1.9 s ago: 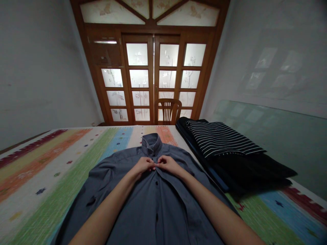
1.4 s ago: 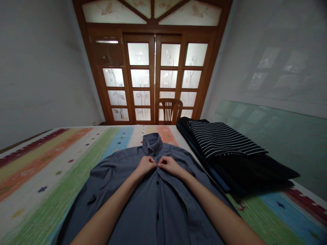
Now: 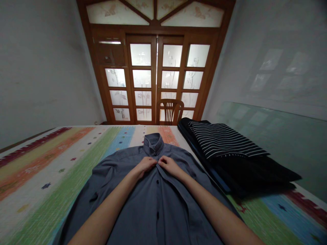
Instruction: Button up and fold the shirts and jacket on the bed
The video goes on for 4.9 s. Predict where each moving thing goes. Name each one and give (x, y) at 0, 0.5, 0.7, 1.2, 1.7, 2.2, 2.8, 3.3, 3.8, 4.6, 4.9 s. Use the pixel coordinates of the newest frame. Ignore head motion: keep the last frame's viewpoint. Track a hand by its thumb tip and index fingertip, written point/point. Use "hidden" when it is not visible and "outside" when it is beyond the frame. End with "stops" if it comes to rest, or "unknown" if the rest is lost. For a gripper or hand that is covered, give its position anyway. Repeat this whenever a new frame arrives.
left hand: (157, 163)/(153, 164) (155, 162)/(153, 163) (154, 160)/(153, 162) (153, 159)/(152, 157) (153, 179)/(155, 179) (154, 180)/(155, 182) (158, 181)/(157, 179) (159, 178)/(157, 178) (159, 179)/(156, 177) (156, 181)/(154, 177) (157, 184)/(156, 177)
right hand: (159, 162)/(158, 164) (159, 163)/(160, 166) (160, 164)/(161, 168) (159, 183)/(161, 177) (158, 179)/(162, 178) (167, 174)/(166, 178) (163, 177)/(161, 179) (163, 178)/(161, 180) (162, 176)/(159, 178) (162, 184)/(155, 179) (162, 183)/(155, 182)

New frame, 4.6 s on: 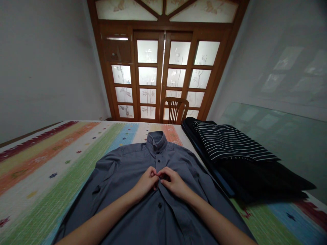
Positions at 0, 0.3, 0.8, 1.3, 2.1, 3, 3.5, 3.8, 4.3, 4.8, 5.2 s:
left hand: (158, 179)/(156, 175) (159, 182)/(158, 175) (160, 181)/(157, 174) (160, 182)/(155, 180) (160, 181)/(155, 178) (160, 182)/(155, 180) (160, 180)/(156, 178) (158, 178)/(156, 177) (155, 170)/(153, 171) (155, 170)/(154, 169) (162, 209)/(160, 210)
right hand: (164, 182)/(157, 177) (164, 181)/(157, 180) (163, 180)/(159, 176) (166, 179)/(160, 176) (165, 178)/(159, 176) (165, 178)/(159, 177) (163, 179)/(158, 177) (162, 181)/(157, 179) (156, 185)/(155, 185) (159, 206)/(157, 203) (176, 207)/(169, 198)

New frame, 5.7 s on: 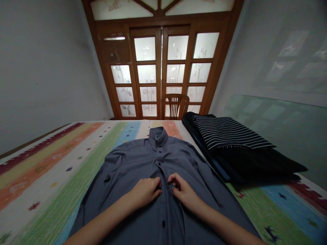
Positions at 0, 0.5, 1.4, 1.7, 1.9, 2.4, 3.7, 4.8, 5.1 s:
left hand: (160, 192)/(160, 189) (161, 188)/(159, 194) (164, 187)/(162, 194) (164, 190)/(162, 196) (163, 191)/(163, 193) (162, 190)/(162, 195) (163, 197)/(169, 199) (161, 196)/(162, 198) (162, 196)/(162, 201)
right hand: (175, 191)/(168, 184) (172, 191)/(166, 188) (167, 187)/(166, 187) (166, 196)/(163, 192) (166, 196)/(162, 189) (169, 196)/(162, 189) (169, 198)/(160, 191) (170, 197)/(167, 197) (169, 194)/(168, 199)

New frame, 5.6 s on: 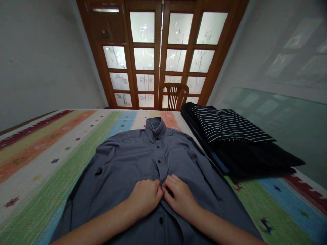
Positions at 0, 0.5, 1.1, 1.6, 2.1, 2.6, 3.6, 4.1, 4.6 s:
left hand: (159, 186)/(157, 192) (159, 187)/(156, 195) (159, 187)/(157, 194) (159, 187)/(156, 194) (159, 189)/(159, 196) (159, 189)/(157, 192) (159, 187)/(157, 194) (158, 182)/(154, 192) (156, 171)/(152, 180)
right hand: (165, 188)/(165, 194) (165, 188)/(165, 191) (164, 185)/(164, 191) (165, 187)/(166, 187) (164, 188)/(166, 188) (167, 190)/(165, 192) (168, 187)/(167, 192) (164, 184)/(163, 189) (166, 183)/(163, 187)

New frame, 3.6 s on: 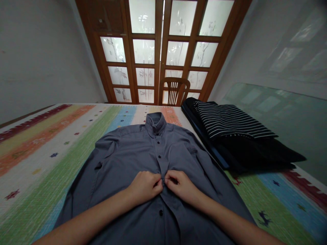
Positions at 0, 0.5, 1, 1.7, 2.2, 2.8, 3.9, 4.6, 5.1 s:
left hand: (159, 182)/(156, 188) (158, 176)/(154, 186) (156, 166)/(152, 174) (163, 156)/(160, 161) (160, 179)/(159, 182) (160, 179)/(159, 182) (161, 182)/(159, 182) (166, 180)/(161, 181) (164, 181)/(162, 181)
right hand: (167, 181)/(167, 186) (164, 178)/(163, 183) (166, 178)/(163, 181) (170, 177)/(171, 179) (166, 182)/(173, 180) (168, 173)/(173, 176) (171, 179)/(174, 186) (169, 180)/(165, 180) (167, 176)/(167, 180)

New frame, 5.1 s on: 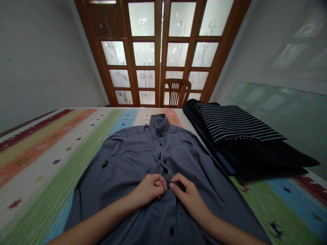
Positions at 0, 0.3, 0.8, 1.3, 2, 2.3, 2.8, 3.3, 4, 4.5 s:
left hand: (167, 189)/(165, 189) (169, 187)/(165, 188) (167, 190)/(166, 189) (169, 189)/(166, 189) (168, 183)/(166, 187) (169, 185)/(167, 189) (167, 182)/(166, 187) (167, 185)/(166, 188) (168, 188)/(164, 191) (164, 189)/(162, 192)
right hand: (171, 183)/(171, 188) (173, 187)/(171, 190) (172, 186)/(171, 191) (171, 186)/(168, 190) (169, 187)/(167, 186) (170, 191)/(168, 191) (168, 189)/(167, 187) (169, 189)/(169, 188) (171, 192)/(167, 189) (170, 194)/(166, 188)

